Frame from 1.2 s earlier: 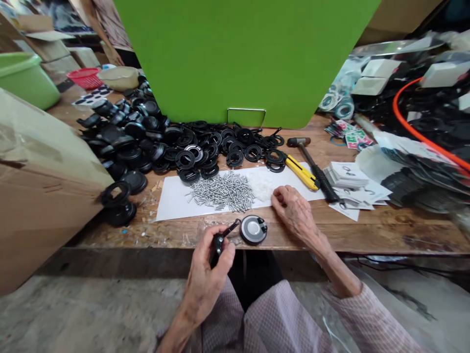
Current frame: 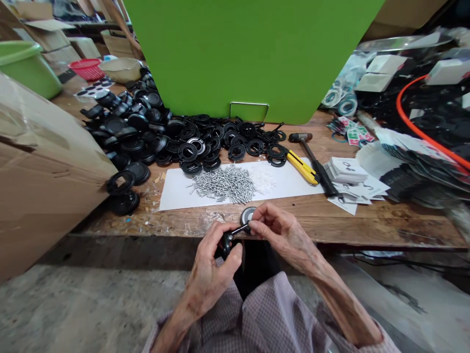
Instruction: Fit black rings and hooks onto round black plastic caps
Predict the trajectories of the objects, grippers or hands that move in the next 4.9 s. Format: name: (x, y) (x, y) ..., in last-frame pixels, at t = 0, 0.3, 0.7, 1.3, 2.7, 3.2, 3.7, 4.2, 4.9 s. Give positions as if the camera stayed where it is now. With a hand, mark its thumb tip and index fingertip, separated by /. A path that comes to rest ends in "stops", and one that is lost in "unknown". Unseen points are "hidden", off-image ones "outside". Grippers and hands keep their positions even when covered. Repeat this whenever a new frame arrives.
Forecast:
black plastic ring with hook arm: (229, 239) (233, 240) (283, 235) (252, 214) (242, 214) (241, 213) (243, 218) stops
round black cap with silver center: (250, 218) (250, 218) (256, 220) (258, 222) (254, 221) stops
left hand: (236, 244)/(240, 229) (241, 245)/(246, 231) (262, 228)/(257, 204) (255, 220)/(253, 206) (248, 215)/(243, 204) (246, 219)/(243, 206) (250, 227)/(244, 208) stops
right hand: (250, 222)/(253, 224) (256, 227)/(255, 228) (311, 226)/(307, 231) (275, 213)/(274, 215) (268, 222)/(263, 220) (269, 222)/(263, 222) (264, 225)/(261, 218) (264, 226)/(261, 229) (248, 203)/(250, 205)

